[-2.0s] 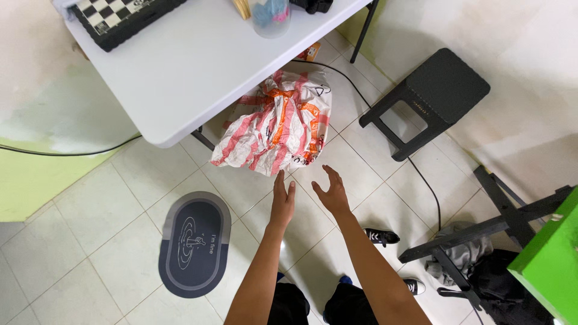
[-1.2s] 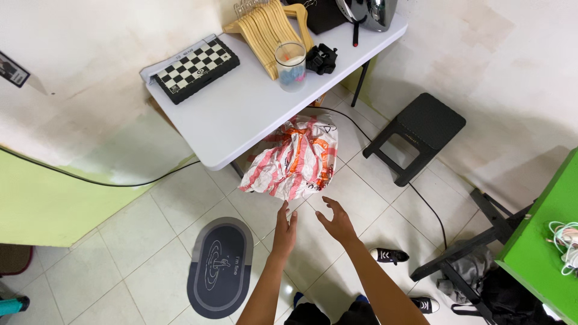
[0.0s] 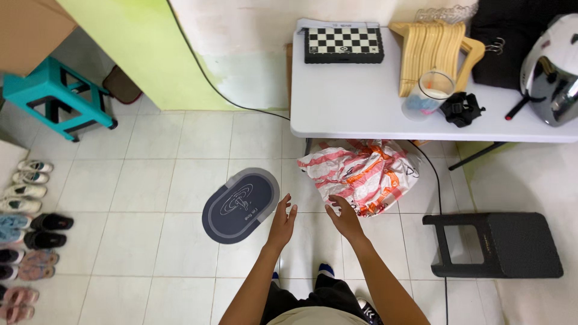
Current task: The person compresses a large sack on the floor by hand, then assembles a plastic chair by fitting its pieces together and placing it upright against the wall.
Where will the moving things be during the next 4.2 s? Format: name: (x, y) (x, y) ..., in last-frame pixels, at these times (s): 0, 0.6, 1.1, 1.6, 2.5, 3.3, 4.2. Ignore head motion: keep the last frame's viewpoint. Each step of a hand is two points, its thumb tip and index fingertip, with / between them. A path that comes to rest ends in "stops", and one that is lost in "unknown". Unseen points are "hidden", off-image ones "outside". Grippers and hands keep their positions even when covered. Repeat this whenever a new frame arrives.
left hand: (296, 208)/(289, 196) (270, 236)/(260, 224) (238, 256)/(226, 246) (198, 282)/(188, 273) outside outside (175, 319)/outside
right hand: (326, 208)/(330, 197) (300, 220)/(299, 208) (265, 232)/(262, 220) (227, 251)/(223, 239) (169, 297)/(163, 289) (156, 285)/(149, 283) (169, 281)/(162, 284)

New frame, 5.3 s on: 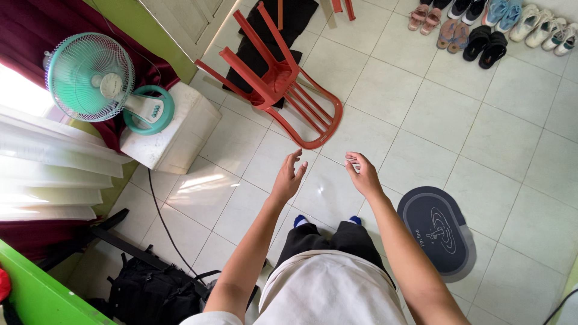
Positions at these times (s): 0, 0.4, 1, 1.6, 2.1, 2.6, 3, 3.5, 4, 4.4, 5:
left hand: (307, 164)/(301, 151) (306, 158)/(301, 145) (318, 136)/(312, 124) (323, 117)/(318, 107) (311, 103)/(309, 93) (294, 97)/(295, 86) (296, 96)/(298, 86) (307, 102)/(308, 91) (317, 111)/(315, 101) (308, 111)/(309, 101) (309, 121)/(310, 110)
right hand: (346, 163)/(348, 154) (344, 153)/(345, 145) (347, 132)/(348, 125) (350, 120)/(352, 113) (338, 110)/(341, 104) (325, 111)/(329, 105) (321, 115)/(327, 109) (334, 116)/(338, 110) (341, 122)/(345, 116) (329, 120)/(333, 115) (320, 123)/(324, 119)

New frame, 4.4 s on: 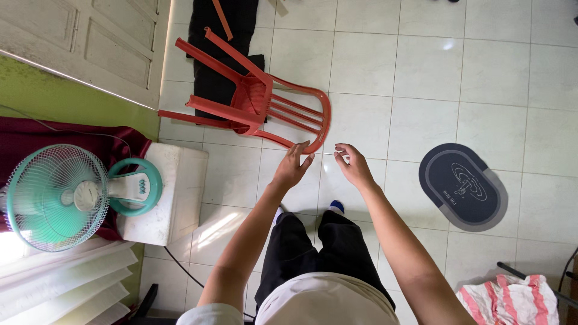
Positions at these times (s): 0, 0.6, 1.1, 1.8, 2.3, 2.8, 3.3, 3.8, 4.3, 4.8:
red plastic chair: (254, 103) (254, 103) (254, 103) (254, 103) (254, 103) (287, 134) (288, 144) (289, 148) (302, 139) (332, 147)
left hand: (313, 155)/(307, 142) (308, 153)/(303, 140) (310, 151)/(306, 140) (309, 149)/(309, 137) (306, 147)/(303, 140) (309, 144)/(308, 137) (308, 137)/(305, 129) (308, 138)/(304, 129) (313, 136)/(308, 128) (330, 156)/(323, 146)
right hand: (335, 154)/(336, 145) (321, 152)/(322, 145) (316, 151)/(318, 146) (316, 155)/(315, 155) (318, 148)/(313, 150) (323, 149)/(320, 148) (346, 150)/(353, 149) (356, 150)/(344, 149) (371, 148)/(357, 149) (392, 178)/(376, 176)

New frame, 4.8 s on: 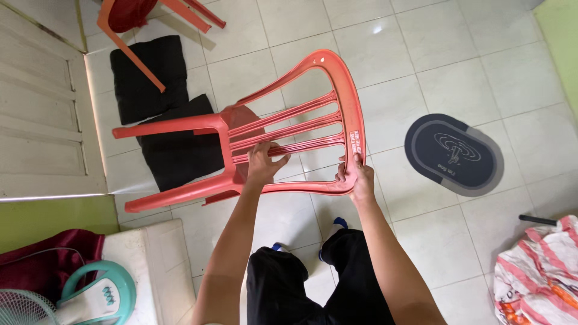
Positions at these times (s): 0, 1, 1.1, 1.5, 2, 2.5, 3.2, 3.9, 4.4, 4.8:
red plastic chair: (242, 146) (278, 157) (275, 155) (271, 150) (273, 147) (268, 145) (260, 142) (220, 129) (196, 114) (188, 104)
left hand: (290, 156)/(279, 148) (332, 191)/(327, 172) (331, 188)/(330, 171) (333, 175)/(327, 159) (335, 170)/(319, 154) (318, 166)/(303, 149) (293, 156)/(285, 135) (237, 131)/(226, 130) (200, 92)/(187, 89) (187, 78)/(168, 75)
right hand: (358, 155)/(343, 159) (358, 174)/(346, 171) (353, 168)/(341, 164) (347, 164)/(329, 158) (336, 159)/(331, 143) (309, 128)/(303, 88) (289, 106)/(287, 79) (259, 106)/(261, 90) (224, 86)/(225, 72) (220, 72)/(227, 58)

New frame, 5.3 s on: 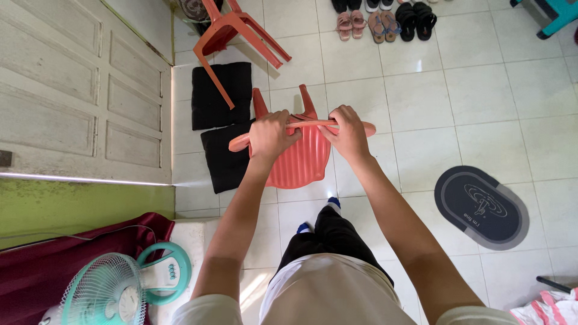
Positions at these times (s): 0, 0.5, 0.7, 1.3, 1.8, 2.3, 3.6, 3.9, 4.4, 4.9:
red plastic chair: (297, 153) (311, 140) (315, 135) (316, 119) (310, 108) (313, 97) (372, 105) (416, 122) (474, 151) (494, 142)
left hand: (296, 129)/(284, 126) (308, 111)/(295, 106) (312, 106)/(299, 101) (321, 91)/(309, 82) (318, 77)/(319, 64) (336, 72)/(328, 57) (412, 99)/(403, 67) (456, 115)/(451, 81) (490, 134)/(492, 120) (524, 133)/(521, 116)
right hand: (321, 126)/(333, 121) (332, 107)/(346, 101) (337, 105)/(350, 100) (350, 97)/(360, 94) (355, 107)/(359, 100) (356, 99)/(359, 104) (420, 132)/(419, 135) (466, 150)/(466, 149) (536, 175)/(546, 174) (553, 146)/(567, 149)

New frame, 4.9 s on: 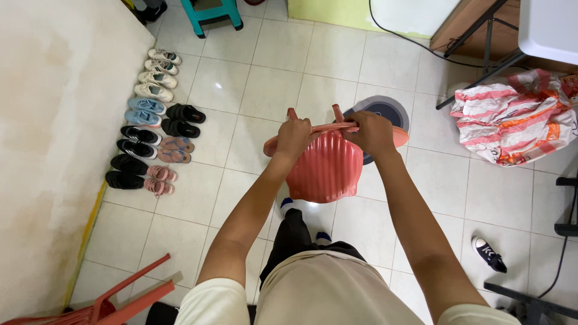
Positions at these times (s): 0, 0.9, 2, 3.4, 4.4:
red plastic chair: (325, 162) (323, 143) (349, 55) outside outside
left hand: (321, 134)/(305, 131) (326, 111)/(305, 113) (342, 31)/(329, 31) outside outside
right hand: (344, 133)/(347, 124) (348, 107)/(353, 103) (371, 21)/(376, 18) outside outside

